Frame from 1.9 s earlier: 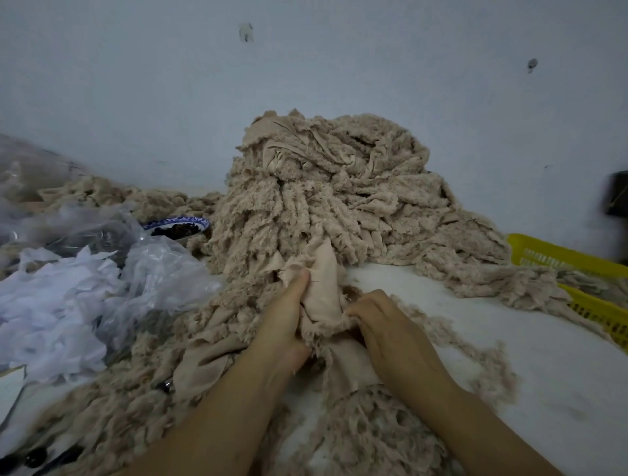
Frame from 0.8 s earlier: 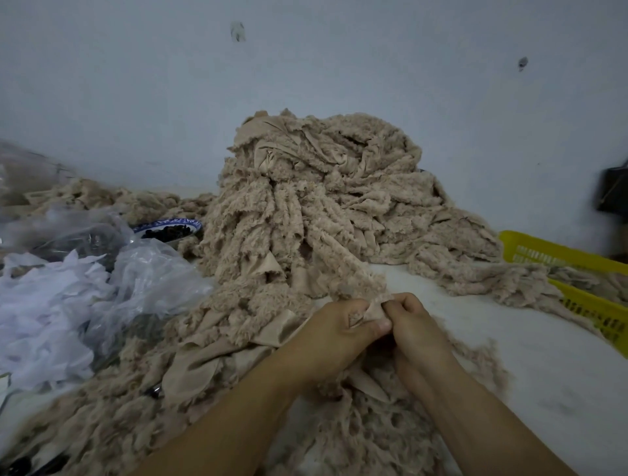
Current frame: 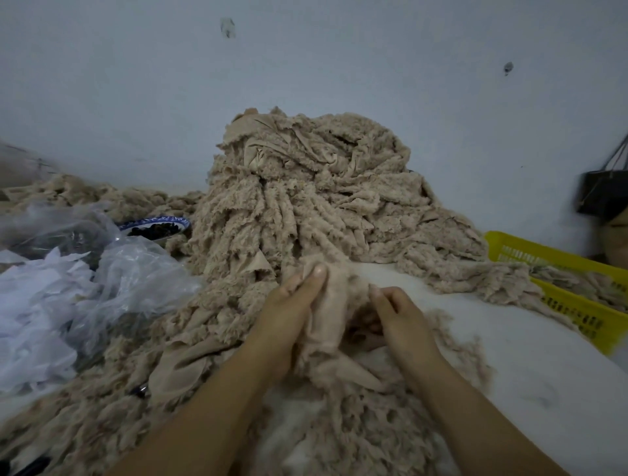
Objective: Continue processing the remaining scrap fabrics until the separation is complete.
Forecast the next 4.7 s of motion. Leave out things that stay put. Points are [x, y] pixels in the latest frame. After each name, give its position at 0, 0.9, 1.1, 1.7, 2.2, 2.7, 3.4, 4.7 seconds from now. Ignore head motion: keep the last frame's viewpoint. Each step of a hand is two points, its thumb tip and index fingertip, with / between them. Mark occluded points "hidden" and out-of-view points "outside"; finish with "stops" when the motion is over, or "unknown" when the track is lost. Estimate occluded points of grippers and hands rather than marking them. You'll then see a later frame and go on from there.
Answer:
beige furry fabric piece: [336, 314] [329, 290] [355, 291] [327, 309] [320, 312] [316, 299] [359, 292] [368, 295]
left hand: [324, 267]/[339, 274] [278, 246]/[299, 250] [354, 308]/[343, 288] [320, 296]/[329, 297] [317, 299]/[318, 293] [285, 258]/[299, 249] [332, 265]/[350, 268] [364, 306]/[370, 319]
right hand: [370, 286]/[361, 299] [385, 279]/[378, 267] [378, 280]/[366, 266] [340, 307]/[331, 266] [343, 298]/[346, 317] [360, 280]/[332, 285] [355, 301]/[344, 325] [372, 299]/[362, 298]

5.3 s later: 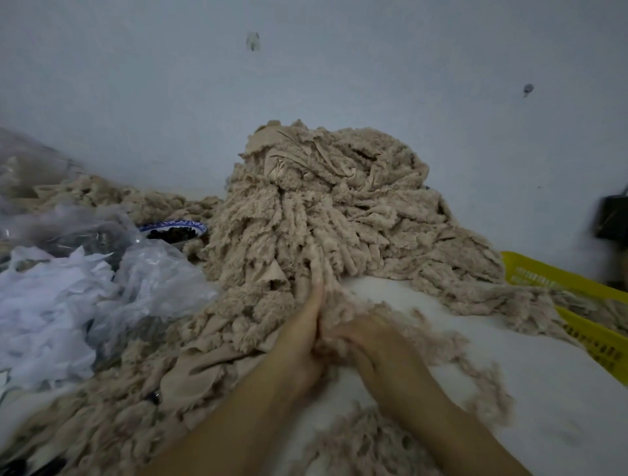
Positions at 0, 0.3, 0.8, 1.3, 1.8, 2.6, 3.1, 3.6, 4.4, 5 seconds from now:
beige furry fabric piece: [336, 314] [339, 320] [384, 329] [357, 306] [315, 301] [347, 307] [348, 310] [351, 320] [364, 317] [346, 327]
left hand: [326, 277]/[346, 294] [322, 293]/[335, 294] [397, 324]/[412, 325] [345, 295]/[358, 318] [267, 275]/[295, 273] [356, 285]/[360, 298] [341, 290]/[348, 301] [345, 291]/[364, 298] [365, 280]/[366, 293] [364, 321]/[365, 313]
right hand: [341, 334]/[320, 334] [347, 334]/[342, 349] [382, 301]/[348, 316] [361, 311]/[355, 324] [372, 311]/[371, 335] [385, 303]/[374, 309] [395, 314]/[384, 308] [384, 295]/[363, 316] [398, 295]/[378, 317] [372, 321]/[356, 315]

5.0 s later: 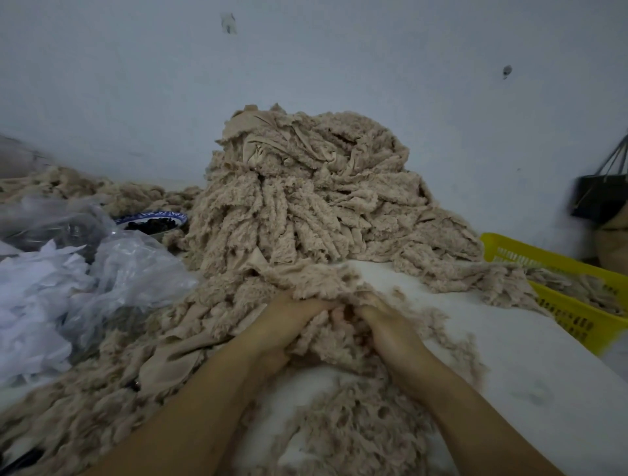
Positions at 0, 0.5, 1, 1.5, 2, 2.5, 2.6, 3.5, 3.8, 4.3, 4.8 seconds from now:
beige furry fabric piece: [329, 309] [336, 291] [353, 301] [331, 313] [351, 319] [311, 293] [313, 298] [489, 285] stops
beige furry fabric piece: hidden hidden hidden hidden hidden hidden hidden [304, 283] [336, 295] [318, 295] [323, 288]
left hand: [345, 303]/[346, 295] [359, 287]/[364, 290] [365, 293]/[359, 289] [328, 265]/[364, 320] [360, 304]/[372, 317] [290, 266]/[321, 270] [305, 272]/[328, 279] [333, 304]/[342, 312] [344, 314]/[337, 327] [307, 276]/[333, 281] [277, 262]/[297, 253]
right hand: [354, 302]/[339, 297] [368, 279]/[351, 302] [420, 280]/[406, 299] [353, 281]/[323, 299] [376, 275]/[360, 281] [354, 283]/[341, 312] [342, 288]/[324, 306] [349, 327]/[357, 324] [364, 287]/[361, 297] [318, 311]/[322, 320] [361, 293]/[374, 311]

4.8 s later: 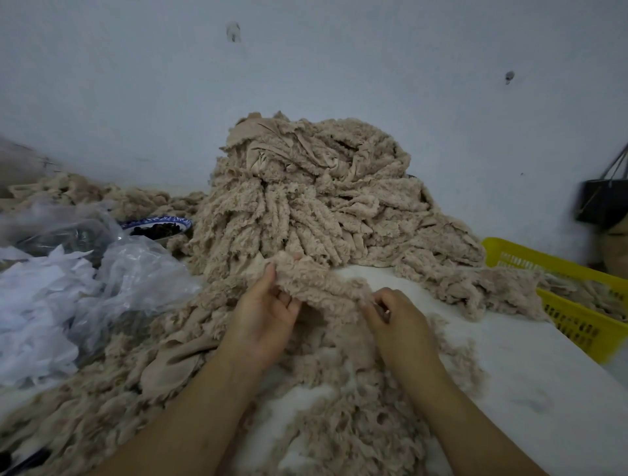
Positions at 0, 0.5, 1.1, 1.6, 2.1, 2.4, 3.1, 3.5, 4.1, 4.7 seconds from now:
beige furry fabric piece: [324, 292] [322, 310] [327, 314] [320, 295] [319, 292] [323, 300] [312, 295] [322, 298] [308, 294] [301, 284]
left hand: [278, 267]/[298, 258] [281, 268]/[305, 265] [312, 274]/[332, 275] [303, 272]/[307, 273] [298, 271]/[312, 273] [335, 285]/[341, 285] [298, 272]/[321, 273] [299, 273]/[309, 275] [293, 282]/[313, 277] [292, 279]/[315, 266]
right hand: [361, 298]/[373, 316] [387, 292]/[391, 279] [345, 302]/[359, 326] [361, 296]/[379, 317] [362, 289]/[365, 297] [358, 284]/[350, 287] [317, 327]/[319, 326] [367, 304]/[364, 299] [371, 295]/[375, 306] [352, 287]/[353, 298]

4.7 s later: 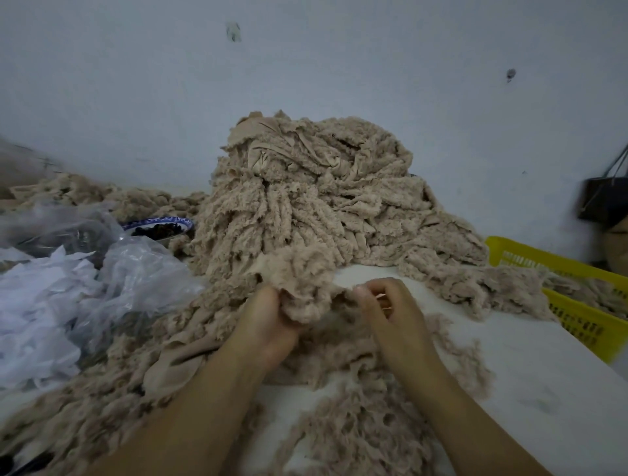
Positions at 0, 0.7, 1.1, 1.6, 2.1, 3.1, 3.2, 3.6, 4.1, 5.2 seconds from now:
beige furry fabric piece: [304, 283] [537, 309] stops
beige furry fabric piece: hidden [369, 336] [350, 318] [355, 327] [364, 304] [352, 320] [353, 321] [283, 281] [351, 319] [332, 297]
left hand: [295, 278]/[318, 264] [367, 335]/[356, 315] [326, 299]/[329, 310] [359, 298]/[362, 293] [359, 311]/[350, 346] [362, 311]/[366, 306] [345, 303]/[358, 302] [277, 273]/[295, 267] [335, 316]/[354, 311] [343, 284]/[356, 300]
right hand: [356, 285]/[356, 297] [390, 291]/[386, 297] [371, 296]/[373, 311] [362, 285]/[334, 299] [386, 285]/[367, 288] [370, 281]/[353, 305] [373, 279]/[358, 306] [388, 266]/[383, 307] [369, 281]/[357, 286] [340, 291]/[326, 296]

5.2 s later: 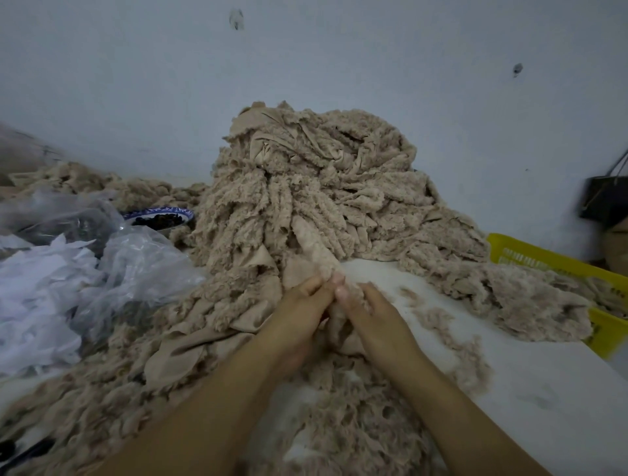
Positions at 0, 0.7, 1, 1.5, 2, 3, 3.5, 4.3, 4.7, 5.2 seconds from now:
beige furry fabric piece: [334, 290] [298, 279] [306, 283] [348, 314] [330, 322] [337, 290] [378, 287] [481, 242] [516, 283] [516, 283]
beige furry fabric piece: hidden hidden hidden hidden hidden hidden [302, 272] [302, 272] [299, 264] [348, 277]
left hand: [345, 276]/[357, 293] [279, 255]/[298, 250] [295, 262]/[313, 265] [354, 288]/[361, 289] [326, 264]/[338, 275] [331, 268]/[345, 276] [364, 299]/[358, 328] [334, 283]/[351, 299] [316, 285]/[308, 277] [392, 307]/[394, 321]
right hand: [342, 283]/[328, 289] [331, 312]/[344, 332] [340, 302]/[350, 332] [371, 275]/[349, 291] [336, 296]/[329, 303] [338, 290]/[333, 291] [394, 273]/[382, 273] [477, 256]/[447, 254] [388, 287]/[377, 296] [380, 279]/[358, 290]

